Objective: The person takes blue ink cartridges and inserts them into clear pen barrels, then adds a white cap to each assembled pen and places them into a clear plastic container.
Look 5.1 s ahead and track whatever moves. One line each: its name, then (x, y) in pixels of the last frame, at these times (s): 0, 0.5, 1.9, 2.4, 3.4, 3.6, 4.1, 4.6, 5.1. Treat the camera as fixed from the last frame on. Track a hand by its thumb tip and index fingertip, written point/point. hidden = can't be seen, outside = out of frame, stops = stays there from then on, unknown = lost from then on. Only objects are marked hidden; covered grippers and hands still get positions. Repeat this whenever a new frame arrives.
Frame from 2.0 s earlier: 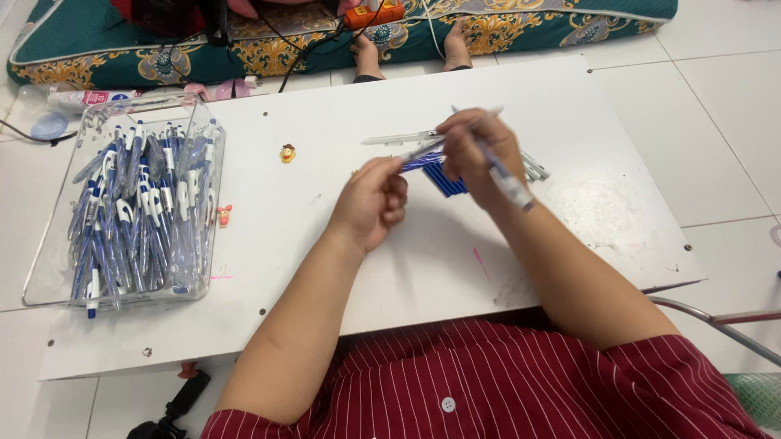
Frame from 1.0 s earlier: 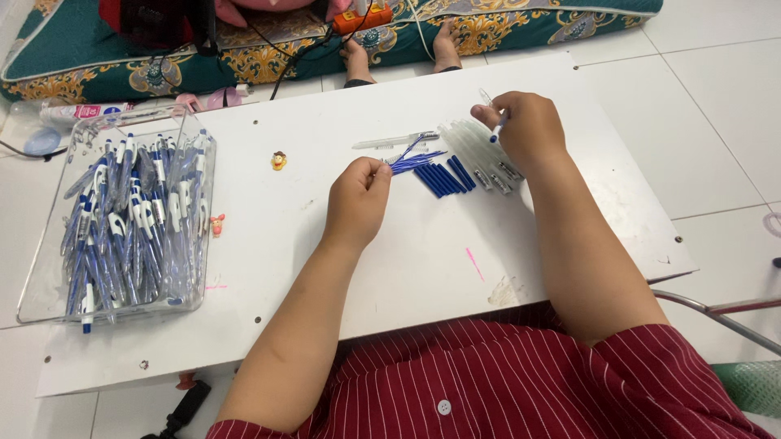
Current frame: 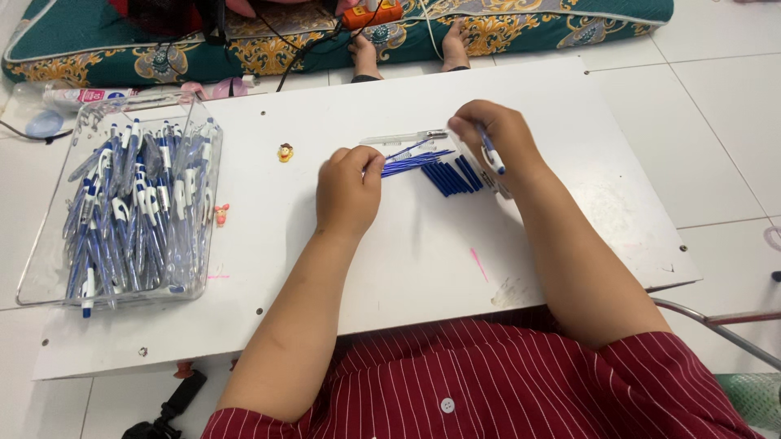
blue and white click pen: (488, 148) (484, 141) (637, 101) (571, 132) (493, 153) (488, 159) (481, 167) (479, 167) (475, 171)
blue and white click pen: hidden hidden hidden (294, 137) (402, 156) (406, 160) (407, 159) (405, 166) (402, 172)
left hand: (376, 158)/(379, 162) (371, 172)/(363, 161) (104, 248)/(112, 223) (270, 173)/(277, 146) (407, 159)/(423, 154) (406, 164)/(427, 157) (408, 164)/(420, 151) (418, 167)/(418, 146) (412, 171)/(411, 144)
right hand: (456, 120)/(450, 122) (463, 110)/(464, 101) (624, 73)/(616, 77) (530, 77)/(521, 81) (430, 143)/(428, 128) (423, 154)/(422, 139) (413, 158)/(411, 146) (411, 167)/(407, 153) (413, 159)/(408, 147)

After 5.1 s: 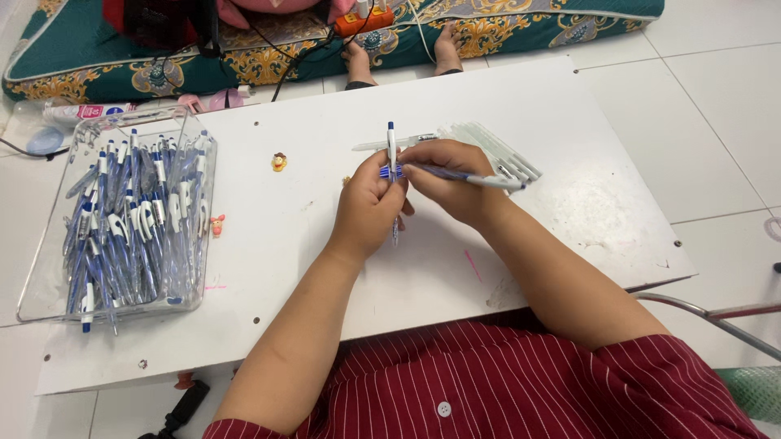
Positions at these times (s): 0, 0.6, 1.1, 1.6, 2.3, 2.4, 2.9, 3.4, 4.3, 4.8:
blue and white click pen: (465, 177) (482, 151) (482, 151) (486, 150) (459, 184) (459, 186) (456, 196) (450, 198) (470, 182) (482, 148)
blue and white click pen: (393, 180) (400, 200) (397, 202) (394, 200) (383, 194) (383, 194) (376, 191) (377, 193) (377, 191) (398, 211)
left hand: (402, 179)/(400, 152) (413, 202)/(429, 155) (406, 178)/(428, 155) (393, 174)/(416, 154) (382, 165)/(397, 140) (383, 165)/(396, 139) (372, 160)/(387, 132) (374, 162)/(390, 143) (374, 161)/(390, 141) (404, 180)/(426, 164)
right hand: (403, 167)/(398, 156) (422, 137)/(420, 149) (422, 133)/(419, 152) (466, 112)/(410, 129) (401, 185)/(401, 176) (401, 184)/(399, 177) (403, 181)/(401, 176) (390, 190)/(386, 183) (405, 162)/(398, 162) (433, 126)/(428, 137)

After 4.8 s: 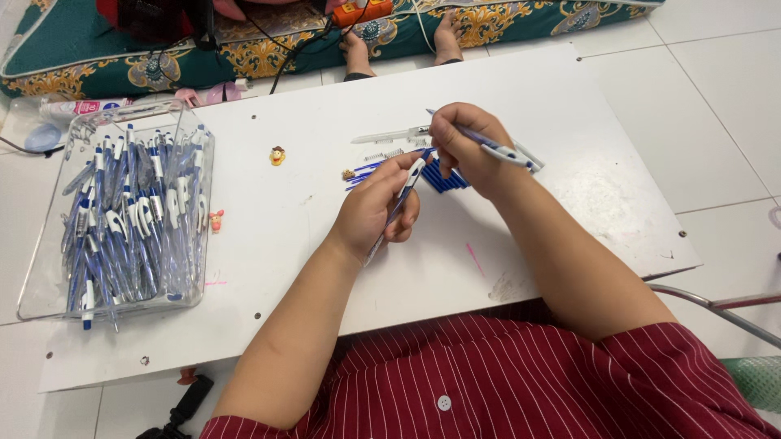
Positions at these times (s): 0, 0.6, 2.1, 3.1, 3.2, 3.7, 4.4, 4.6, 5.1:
blue and white click pen: (482, 140) (494, 134) (519, 115) (413, 193) (415, 191) (460, 149) (416, 179) (432, 180) (467, 150)
blue and white click pen: (398, 205) (393, 199) (395, 198) (372, 191) (372, 190) (399, 186) (363, 194) (379, 181) (404, 163)
blue pen plunger: (427, 152) (419, 135) (457, 108) hidden hidden hidden hidden hidden hidden
thin blue ink refill: hidden hidden (425, 140) (375, 118) (377, 118) (417, 120) (380, 158) hidden hidden
left hand: (403, 174)/(426, 157) (396, 170)/(419, 151) (403, 173)/(419, 158) (374, 161)/(378, 142) (374, 161)/(378, 142) (403, 173)/(414, 152) (344, 158)/(338, 141) (338, 154)/(332, 142) (363, 151)/(351, 153)
right hand: (432, 119)/(427, 130) (447, 103)/(429, 110) (476, 89)/(468, 89) (419, 177)/(408, 164) (425, 176)/(413, 163) (412, 132)/(408, 133) (403, 162)/(388, 156) (389, 176)/(380, 148) (410, 138)/(401, 132)

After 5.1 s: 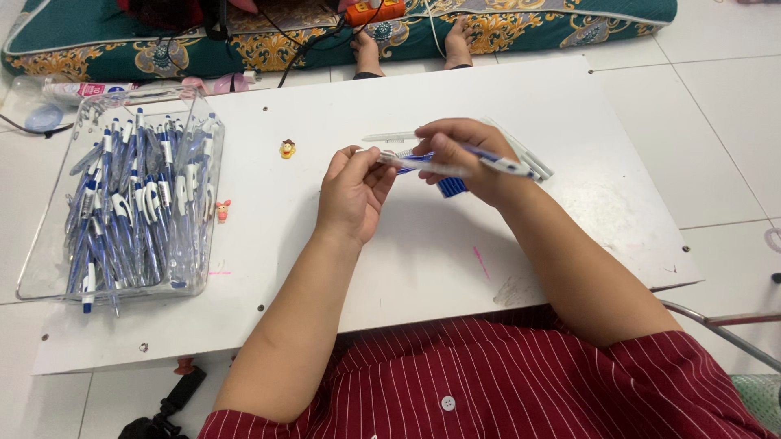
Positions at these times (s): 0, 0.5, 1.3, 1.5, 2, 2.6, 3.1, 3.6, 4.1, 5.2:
blue and white click pen: (482, 155) (555, 122) (532, 128) (543, 120) (535, 128) (536, 122) (503, 143) (507, 147) (489, 159) (515, 134)
blue and white click pen: (417, 165) (503, 91) hidden hidden hidden hidden hidden hidden hidden hidden
blue and white click pen: hidden hidden hidden hidden hidden (105, 185) (438, 168) (409, 165) (409, 164) (411, 198)
left hand: (377, 150)/(364, 152) (416, 164)/(412, 165) (350, 169)/(355, 170) (114, 188)/(111, 181) (152, 232)/(140, 243) (94, 214)/(109, 228) (435, 204)/(449, 203) (404, 160)/(425, 153) (404, 161)/(423, 137) (425, 188)/(450, 148)
right hand: (427, 140)/(417, 133) (502, 81)/(491, 85) (517, 125)/(519, 120) (527, 106)/(531, 101) (519, 119)/(523, 115) (520, 106)/(522, 101) (443, 125)/(437, 135) (458, 121)/(428, 123) (428, 156)/(424, 144) (456, 117)/(447, 125)

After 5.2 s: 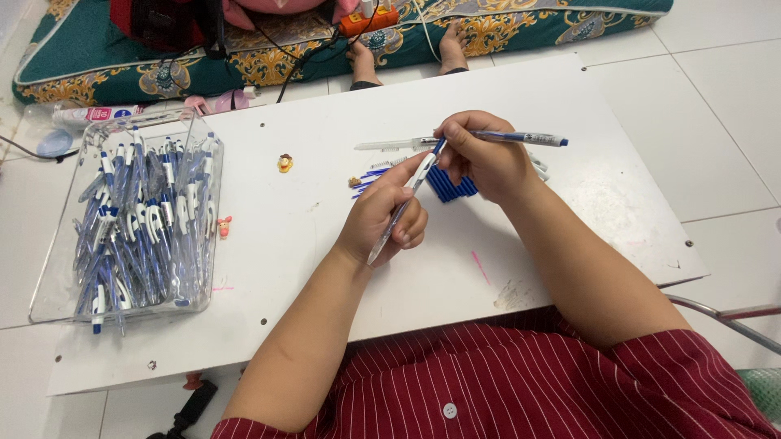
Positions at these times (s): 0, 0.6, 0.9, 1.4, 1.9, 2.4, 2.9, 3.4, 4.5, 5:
blue and white click pen: (503, 137) (483, 155) (478, 163) (510, 143) (552, 115) (411, 192) (429, 225) (506, 157) (494, 127) (467, 142)
blue and white click pen: (403, 206) (395, 201) (394, 198) (395, 200) (409, 206) (384, 191) (368, 193) (446, 132) hidden hidden
blue pen plunger: (438, 146) (413, 130) (409, 128) (407, 126) (478, 120) hidden hidden hidden hidden hidden
thin blue ink refill: hidden hidden hidden hidden hidden hidden hidden hidden (402, 162) (386, 185)
left hand: (414, 196)/(438, 154) (404, 186)/(414, 143) (408, 190)/(413, 139) (409, 198)/(407, 134) (419, 206)/(433, 150) (389, 186)/(368, 132) (345, 152)/(352, 142) (398, 162)/(407, 173) (369, 168)/(370, 171) (368, 186)/(368, 180)
right hand: (443, 123)/(435, 132) (419, 154)/(409, 142) (414, 161)/(403, 151) (453, 119)/(426, 122) (487, 96)/(487, 102) (426, 182)/(417, 168) (392, 194)/(383, 175) (461, 109)/(454, 117) (449, 117)/(450, 116) (449, 117)/(451, 116)

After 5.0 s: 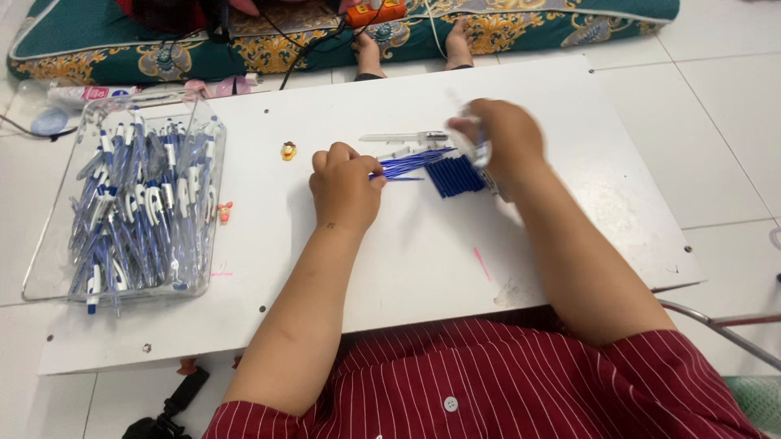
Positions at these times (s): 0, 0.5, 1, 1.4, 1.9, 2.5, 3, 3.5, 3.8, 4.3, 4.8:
blue and white click pen: (477, 138) (525, 128) (566, 110) (549, 119) (556, 117) (501, 166) (482, 173) (506, 147) (520, 128) (497, 155) (500, 178)
blue and white click pen: hidden hidden hidden hidden (110, 166) (407, 137) (410, 154) (411, 182) (412, 195) (399, 186) (403, 180)
left hand: (375, 178)/(375, 172) (381, 179)/(377, 177) (270, 153)/(262, 151) (165, 217)/(154, 239) (125, 180)/(122, 180) (407, 153)/(418, 131) (415, 162)/(418, 144) (412, 193)/(421, 143) (418, 203)/(441, 146) (406, 187)/(417, 133) (407, 190)/(410, 132)
right hand: (460, 111)/(461, 111) (506, 117)/(520, 112) (544, 86)/(551, 91) (536, 101)/(539, 107) (533, 80)/(536, 87) (432, 139)/(435, 127) (416, 152)/(419, 142) (453, 109)/(430, 118) (448, 114)/(440, 130) (435, 132)/(412, 128) (439, 134)/(418, 120)

